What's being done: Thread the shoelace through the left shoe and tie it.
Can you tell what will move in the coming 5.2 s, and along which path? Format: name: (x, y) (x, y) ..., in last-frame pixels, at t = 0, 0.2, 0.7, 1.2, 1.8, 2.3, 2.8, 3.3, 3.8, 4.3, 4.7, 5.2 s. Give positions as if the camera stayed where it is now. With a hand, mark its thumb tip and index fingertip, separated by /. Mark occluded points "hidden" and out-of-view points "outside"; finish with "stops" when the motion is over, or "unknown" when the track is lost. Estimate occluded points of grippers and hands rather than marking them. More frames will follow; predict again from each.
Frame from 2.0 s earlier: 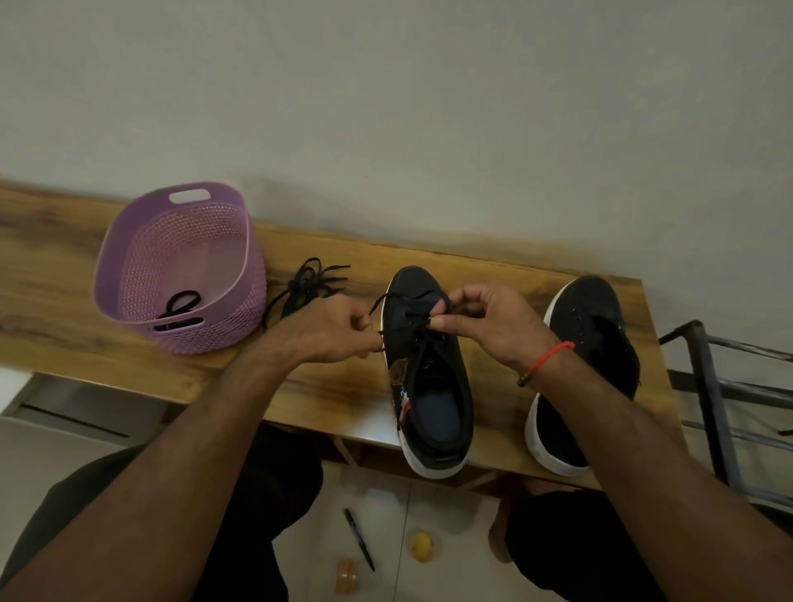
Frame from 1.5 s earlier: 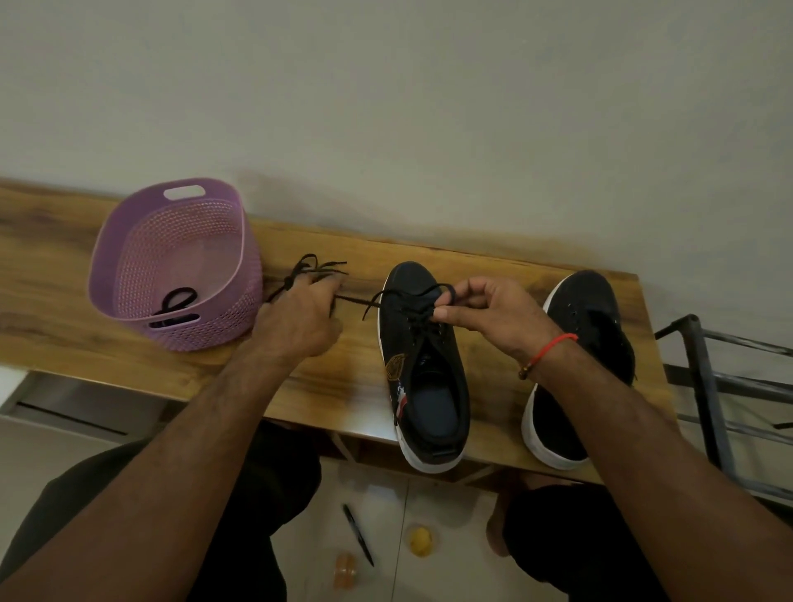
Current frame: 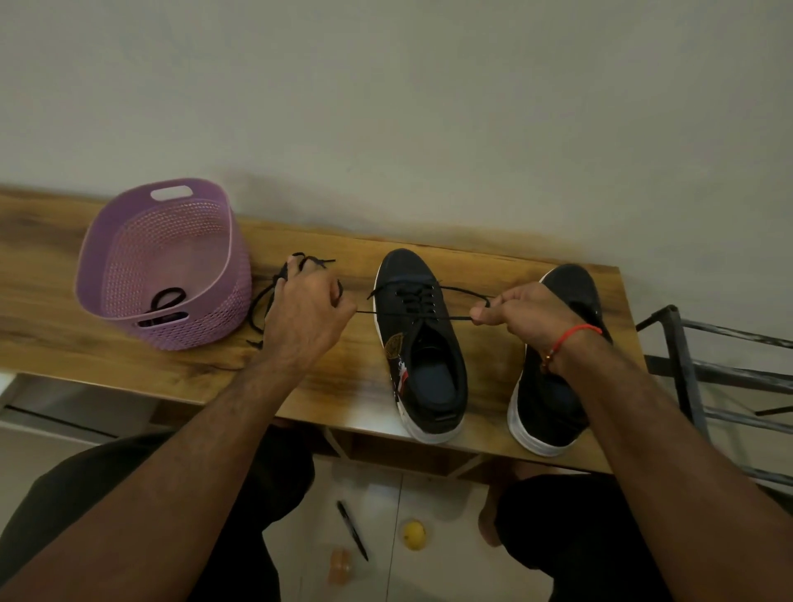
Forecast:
black sneaker with white sole: (421, 348) (421, 348) (421, 348) (401, 356) stops
black shoelace: (418, 307) (418, 307) (410, 304) (410, 304) (406, 306) (402, 297) (400, 301) (394, 314) (402, 310) (406, 304) (398, 304) (395, 307)
left hand: (344, 301)/(333, 313) (340, 308)/(329, 316) (366, 292)/(339, 296) (386, 308)/(376, 335) (383, 302)/(379, 302) (389, 276)/(390, 279) (402, 275)/(413, 272) (370, 345)/(372, 355) (392, 313)/(398, 303) (409, 316)/(409, 313) (387, 301)/(386, 291) (362, 303)/(362, 294)
right hand: (469, 310)/(471, 316) (470, 314)/(475, 320) (463, 275)/(481, 291) (422, 331)/(429, 356) (430, 334)/(435, 360) (453, 291)/(441, 294) (398, 296)/(403, 319) (406, 297)/(404, 304) (414, 294)/(408, 291) (406, 305)/(406, 298) (412, 301)/(415, 293) (428, 313)/(440, 311)

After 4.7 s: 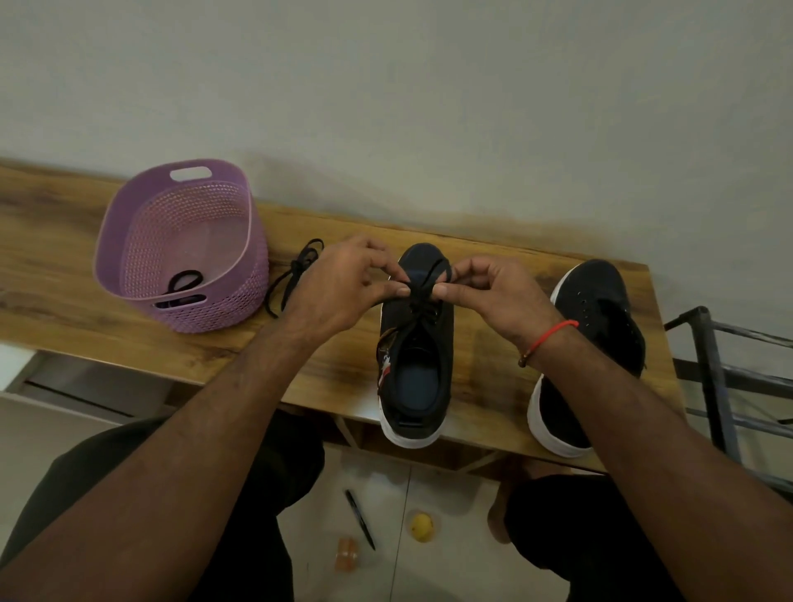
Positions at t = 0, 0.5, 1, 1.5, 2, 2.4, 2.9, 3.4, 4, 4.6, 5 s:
black shoelace: (421, 294) (418, 297) (418, 300) (434, 302) (435, 311) (439, 313) (440, 315) (433, 313) stops
left hand: (409, 291)/(408, 281) (383, 292)/(383, 283) (378, 301)/(376, 287) (410, 318)/(401, 312) (409, 304)/(398, 302) (413, 303)/(403, 302) (421, 323)/(413, 308) (421, 320)/(418, 312) (427, 321)/(422, 314) stops
right hand: (435, 292)/(438, 284) (451, 305)/(465, 303) (463, 317)/(468, 315) (522, 231)/(518, 245) (531, 223)/(512, 228) (501, 247)/(491, 242) (466, 279)/(459, 273) (442, 309)/(438, 309) (441, 310)/(434, 312) (437, 313)/(435, 311) (433, 317)/(436, 314)

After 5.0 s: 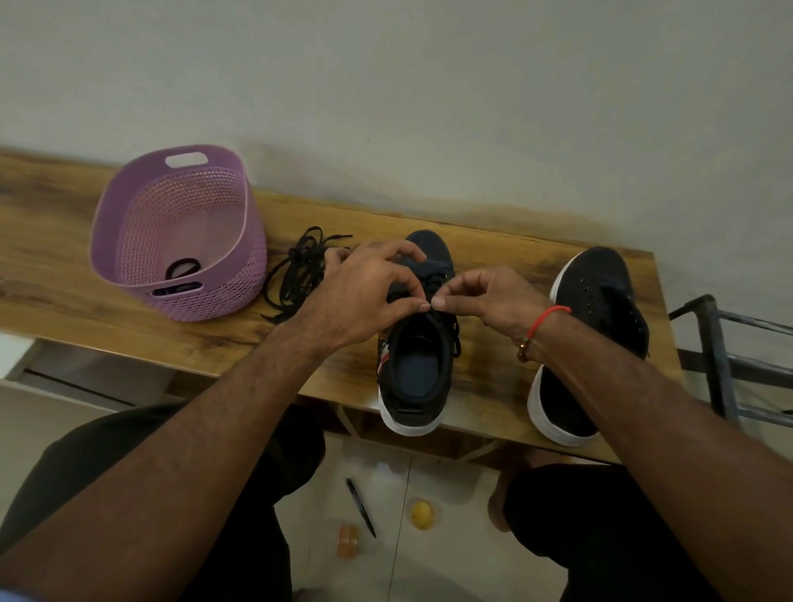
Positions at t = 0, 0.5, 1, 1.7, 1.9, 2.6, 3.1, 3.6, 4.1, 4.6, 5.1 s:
left hand: (427, 306)/(423, 301) (396, 239)/(401, 251) (382, 269)/(386, 272) (395, 286)/(397, 292) (421, 288)/(420, 289) (416, 311)/(412, 307) (426, 307)/(421, 302) (417, 314)/(412, 294) (378, 293)/(384, 284) (391, 296)/(371, 320) (411, 281)/(430, 275)
right hand: (432, 304)/(435, 301) (438, 303)/(441, 303) (439, 305)/(441, 306) (440, 303)/(442, 305) (440, 301)/(439, 301) (434, 296)/(434, 296) (432, 301)/(431, 297) (437, 291)/(438, 293) (459, 284)/(463, 285) (455, 275)/(456, 276) (417, 307)/(443, 308)

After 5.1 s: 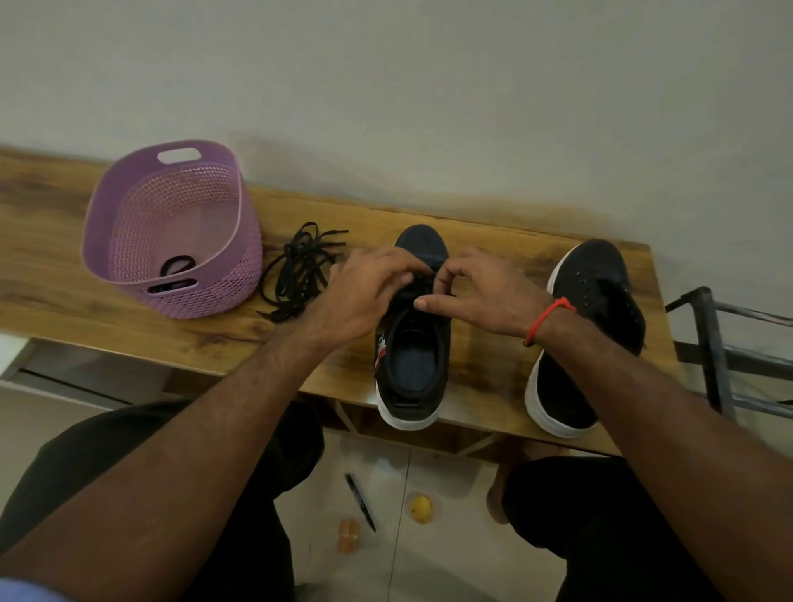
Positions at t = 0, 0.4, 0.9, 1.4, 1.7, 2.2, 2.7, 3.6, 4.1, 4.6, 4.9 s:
black sneaker with white sole: (413, 329) (413, 329) (413, 329) (413, 329) (413, 329) (413, 329) (413, 329) (413, 329) (413, 329) (413, 326) (405, 314)
left hand: (407, 276)/(427, 269) (413, 283)/(417, 279) (403, 285)/(407, 279) (403, 282)/(405, 275) (404, 290)/(401, 286) (409, 293)/(415, 284) (405, 283)/(407, 282) (392, 287)/(384, 286) (421, 275)/(414, 257) (413, 332)/(401, 258) (402, 315)/(401, 252)
right hand: (414, 302)/(439, 302) (425, 304)/(436, 304) (436, 302)/(442, 298) (438, 307)/(444, 306) (436, 308)/(444, 305) (434, 308)/(441, 305) (438, 308)/(446, 306) (445, 317)/(459, 319) (447, 272)/(446, 264) (425, 336)/(436, 258) (417, 323)/(429, 252)

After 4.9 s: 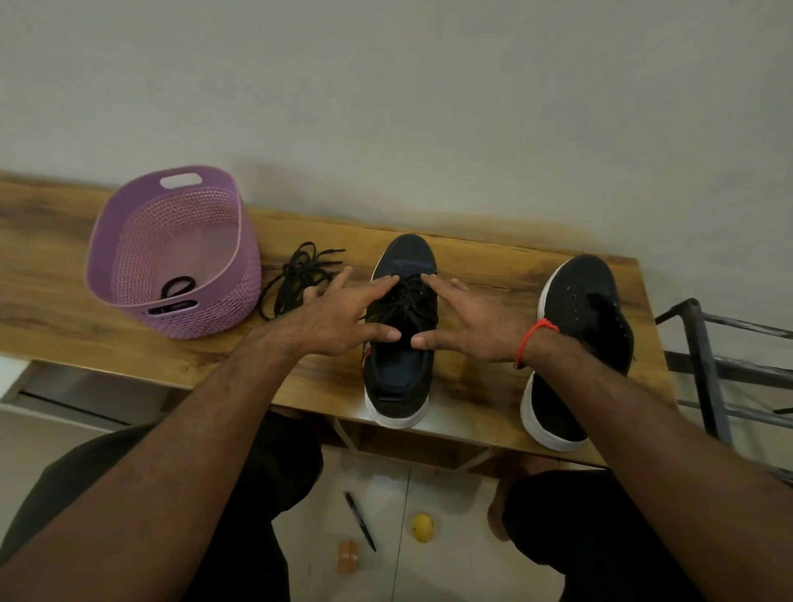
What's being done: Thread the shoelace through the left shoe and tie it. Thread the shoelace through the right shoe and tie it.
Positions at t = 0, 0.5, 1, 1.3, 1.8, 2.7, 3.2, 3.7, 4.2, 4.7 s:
black sneaker with white sole: (400, 331) (384, 321) (387, 307) (387, 307) (387, 307) (371, 323) stops
black sneaker with white sole: (577, 353) (577, 353) (581, 354) (557, 365) (499, 359) (477, 348) (475, 357) stops
black shoelace: (177, 289) (177, 289) (177, 289) (177, 289) (177, 289) (177, 289) (177, 289) (185, 302) (155, 236) (419, 87)
left hand: (398, 331)/(396, 270) (379, 317)/(380, 263) (493, 354)/(507, 302) (524, 377)/(510, 298) (488, 364)/(478, 298) (414, 254)/(417, 230) (22, 211)/(38, 175) (72, 224)/(101, 175) (67, 152)/(92, 143) (363, 136)/(383, 134)
right hand: (412, 339)/(423, 270) (391, 326)/(405, 263) (575, 294)/(594, 266) (545, 313)/(570, 280) (476, 311)/(497, 274) (481, 261)/(478, 231) (187, 222)/(179, 200) (184, 307)/(181, 287) (139, 217)/(147, 216) (417, 33)/(404, 25)

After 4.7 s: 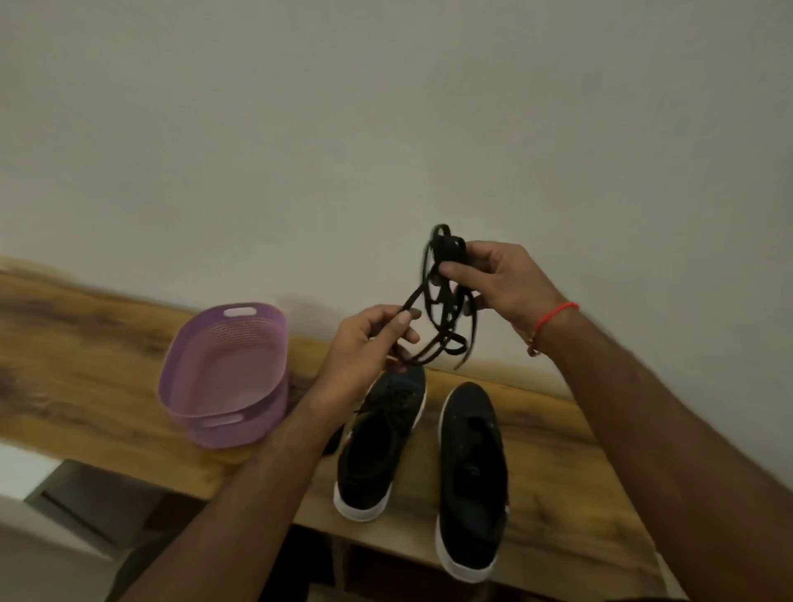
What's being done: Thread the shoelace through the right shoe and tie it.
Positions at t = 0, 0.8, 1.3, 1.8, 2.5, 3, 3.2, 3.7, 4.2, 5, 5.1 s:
black shoelace: (444, 295) (539, 406) (560, 390) (517, 405) (493, 385) (526, 407) (489, 390) (528, 403) (532, 404) (524, 416) (522, 420)
left hand: (405, 316)/(416, 314) (500, 374)/(512, 363) (454, 347)/(461, 342) (488, 375)/(495, 369) (487, 380)/(494, 380) (450, 369)/(454, 374) (478, 389)/(487, 386) (482, 377)/(487, 362) (487, 381)/(496, 380) (487, 390)/(493, 408) (496, 385)/(500, 407)
right hand: (444, 269)/(436, 262) (551, 381)/(545, 345) (601, 344)/(591, 348) (488, 388)/(482, 372) (486, 387)/(483, 374) (526, 374)/(535, 343) (481, 394)/(481, 395) (514, 368)/(510, 372) (525, 363)/(517, 358) (513, 393)/(512, 360) (506, 398)/(506, 366)

